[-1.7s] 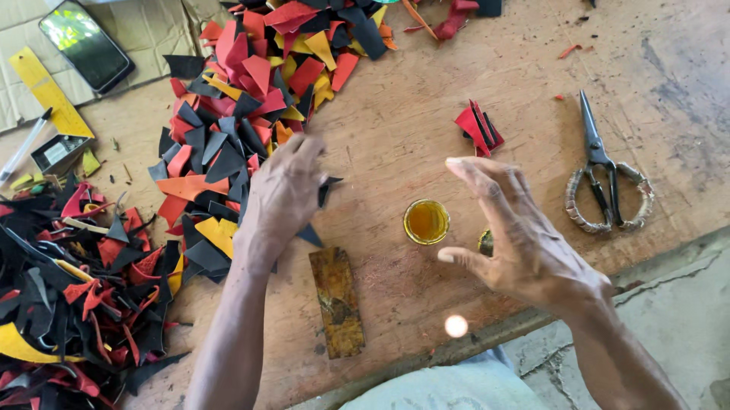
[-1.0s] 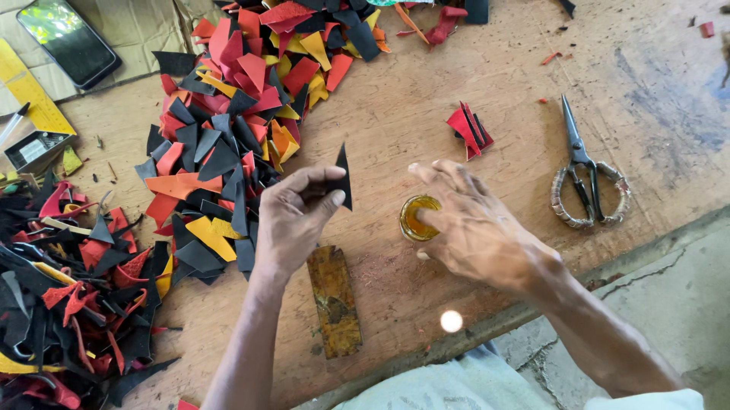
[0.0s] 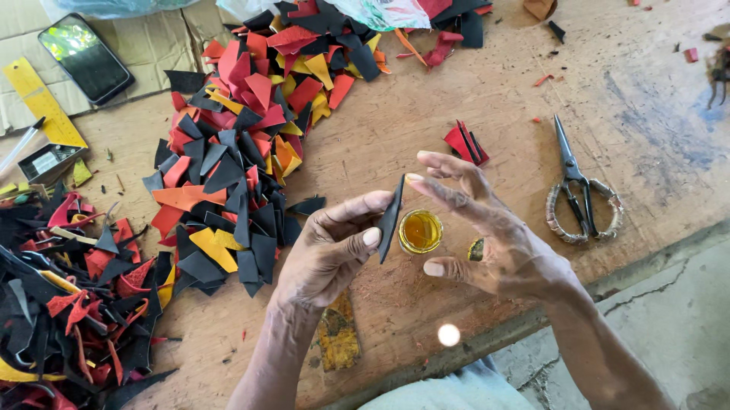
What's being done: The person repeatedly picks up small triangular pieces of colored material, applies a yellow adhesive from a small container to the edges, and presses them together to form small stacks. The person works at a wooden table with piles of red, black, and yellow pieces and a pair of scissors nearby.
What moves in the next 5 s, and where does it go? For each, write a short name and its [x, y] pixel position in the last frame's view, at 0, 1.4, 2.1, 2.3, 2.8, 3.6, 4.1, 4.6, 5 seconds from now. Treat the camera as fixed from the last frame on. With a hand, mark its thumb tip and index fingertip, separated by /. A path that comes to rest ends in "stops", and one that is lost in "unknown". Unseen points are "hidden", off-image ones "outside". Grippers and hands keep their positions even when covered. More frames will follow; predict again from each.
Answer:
long black triangular leather piece: [390, 219] [389, 209] [367, 221] [371, 215] [368, 207] [390, 223] [392, 214] [386, 205] [392, 218]
left hand: [374, 236]/[385, 200] [375, 224]/[381, 185] [365, 230]/[364, 210] [367, 226]/[361, 207] [366, 219]/[341, 187] [377, 223]/[382, 195] [378, 216]/[381, 186] [374, 211]/[373, 180] [380, 225]/[375, 182]
right hand: [424, 276]/[412, 182] [407, 234]/[393, 197] [433, 270]/[413, 230] [433, 266]/[416, 231] [436, 264]/[424, 228] [419, 278]/[407, 194] [415, 282]/[409, 229] [427, 264]/[395, 238] [431, 203]/[411, 172]

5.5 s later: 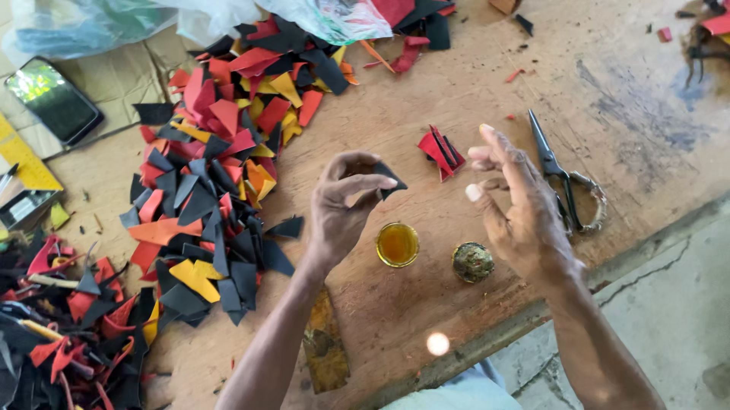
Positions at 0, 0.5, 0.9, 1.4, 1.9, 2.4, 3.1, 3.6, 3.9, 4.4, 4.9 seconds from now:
long black triangular leather piece: [389, 181] [424, 150] [427, 143] [425, 148] [426, 144] [420, 156] stops
small black angular leather piece: [285, 228] [285, 228] [285, 228] [285, 228] [285, 228] [289, 230] [294, 232] [327, 227] [350, 227] [363, 222] [372, 223]
left hand: [385, 197]/[392, 183] [416, 167]/[431, 154] [410, 173]/[436, 153] [404, 175]/[435, 156] [401, 180]/[437, 158] [342, 179]/[334, 184] [288, 241]/[290, 223] [315, 235]/[302, 218] [332, 240]/[330, 215] [337, 239]/[329, 204] [345, 243]/[346, 214]
right hand: [468, 189]/[485, 124] [465, 186]/[463, 146] [465, 182]/[465, 144] [470, 182]/[479, 140] [454, 155]/[435, 113] [434, 184]/[439, 134] [402, 294]/[387, 248] [410, 283]/[386, 243] [406, 288]/[410, 265] [390, 300]/[372, 221] [389, 303]/[367, 228]

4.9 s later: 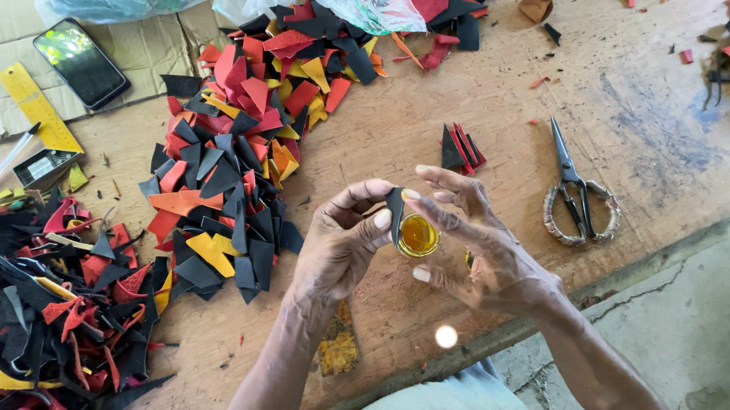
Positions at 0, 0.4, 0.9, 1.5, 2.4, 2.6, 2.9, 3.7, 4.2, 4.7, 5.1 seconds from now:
small black angular leather piece: [395, 210] [395, 209] [400, 220] [369, 191] [395, 207] [398, 211] [396, 209] [391, 201] [407, 224] [436, 163] [448, 153]
left hand: [381, 218]/[384, 190] [383, 214]/[385, 187] [385, 229]/[385, 187] [372, 215]/[358, 188] [380, 214]/[372, 178] [382, 217]/[375, 181] [381, 215]/[374, 177] [380, 209]/[373, 168] [397, 226]/[393, 177] [423, 166]/[437, 137] [434, 152]/[453, 125]
right hand: [418, 280]/[412, 202] [409, 270]/[412, 202] [417, 224]/[424, 160] [452, 259]/[428, 240] [422, 268]/[421, 191] [417, 267]/[415, 187] [417, 273]/[413, 205] [413, 277]/[393, 269] [441, 205]/[422, 187] [518, 168]/[536, 116] [528, 172]/[547, 124]

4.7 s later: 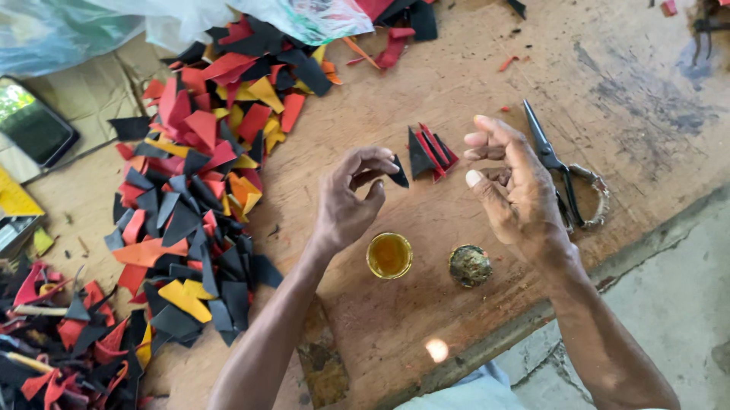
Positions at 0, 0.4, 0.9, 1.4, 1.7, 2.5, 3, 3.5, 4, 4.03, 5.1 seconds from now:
small black angular leather piece: [397, 173] [411, 159] [411, 163] [405, 160] stops
red leather strip: hidden hidden hidden hidden hidden hidden hidden [275, 223] [275, 223] [275, 223] [309, 249]
left hand: [379, 183]/[385, 153] [391, 164]/[404, 135] [392, 169]/[410, 141] [365, 129]/[354, 103] [333, 185]/[326, 170] [270, 249]/[270, 236] [267, 224]/[246, 192] [263, 249]/[262, 236] [289, 226]/[264, 244] [290, 227]/[267, 239] [307, 256]/[300, 231]
right hand: [472, 177]/[481, 120] [487, 176]/[498, 124] [456, 181]/[433, 128] [451, 185]/[423, 137] [443, 180]/[423, 151] [389, 272]/[363, 224] [387, 276]/[360, 226] [387, 279]/[367, 224] [392, 312]/[367, 256] [392, 313]/[369, 258] [400, 303]/[384, 264]

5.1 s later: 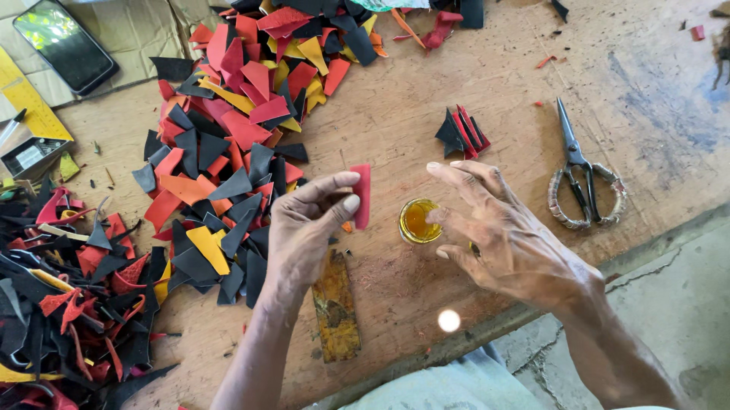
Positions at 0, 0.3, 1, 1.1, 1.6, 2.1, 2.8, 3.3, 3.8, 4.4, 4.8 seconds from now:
red leather strip: [360, 196] [379, 206] [387, 215] [390, 215] [388, 202] [383, 189] [396, 220] [368, 205] [366, 189] [383, 209] [386, 206]
left hand: [357, 203]/[352, 178] [371, 214]/[368, 189] [374, 222]/[378, 190] [376, 223]/[380, 189] [374, 209]/[378, 176] [371, 195]/[372, 162] [381, 223]/[382, 174] [359, 214]/[355, 185] [362, 210]/[352, 188] [370, 220]/[372, 187] [373, 213]/[374, 180]
right hand: [445, 258]/[434, 219] [417, 258]/[409, 218] [438, 262]/[428, 189] [429, 266]/[416, 184] [423, 272]/[407, 212] [413, 291]/[390, 250] [439, 194]/[415, 144] [443, 251]/[422, 222] [444, 260]/[432, 246] [420, 277]/[402, 176] [416, 282]/[395, 192]

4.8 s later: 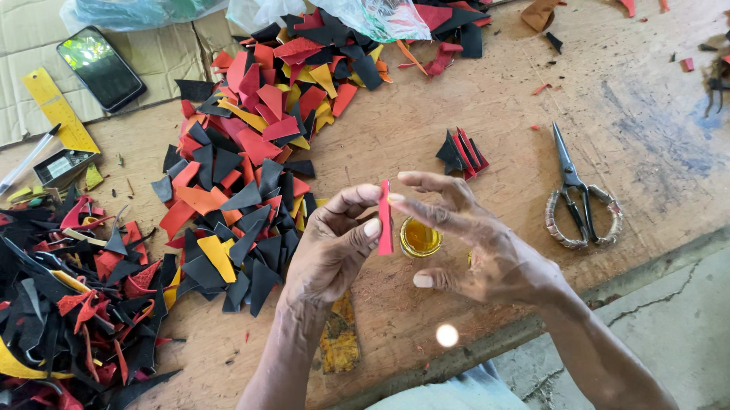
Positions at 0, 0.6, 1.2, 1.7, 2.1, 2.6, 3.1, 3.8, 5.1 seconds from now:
red leather strip: [386, 218] [382, 206] [393, 228] [433, 168] [459, 146] [451, 142] [453, 144] [453, 154] [445, 157]
left hand: [373, 224]/[375, 194] [372, 214]/[372, 184] [382, 236]/[381, 191] [424, 179]/[434, 172] [444, 166]/[455, 155] [442, 155]/[449, 145] [446, 159]/[451, 147] [441, 168]/[450, 162] [335, 224]/[339, 212]
right hand: [413, 290]/[392, 204] [407, 290]/[393, 251] [427, 204]/[402, 166] [511, 168]/[524, 127] [533, 179]/[541, 145] [497, 179]/[512, 136] [457, 160]/[486, 126] [476, 151]/[490, 113] [442, 260]/[409, 224]

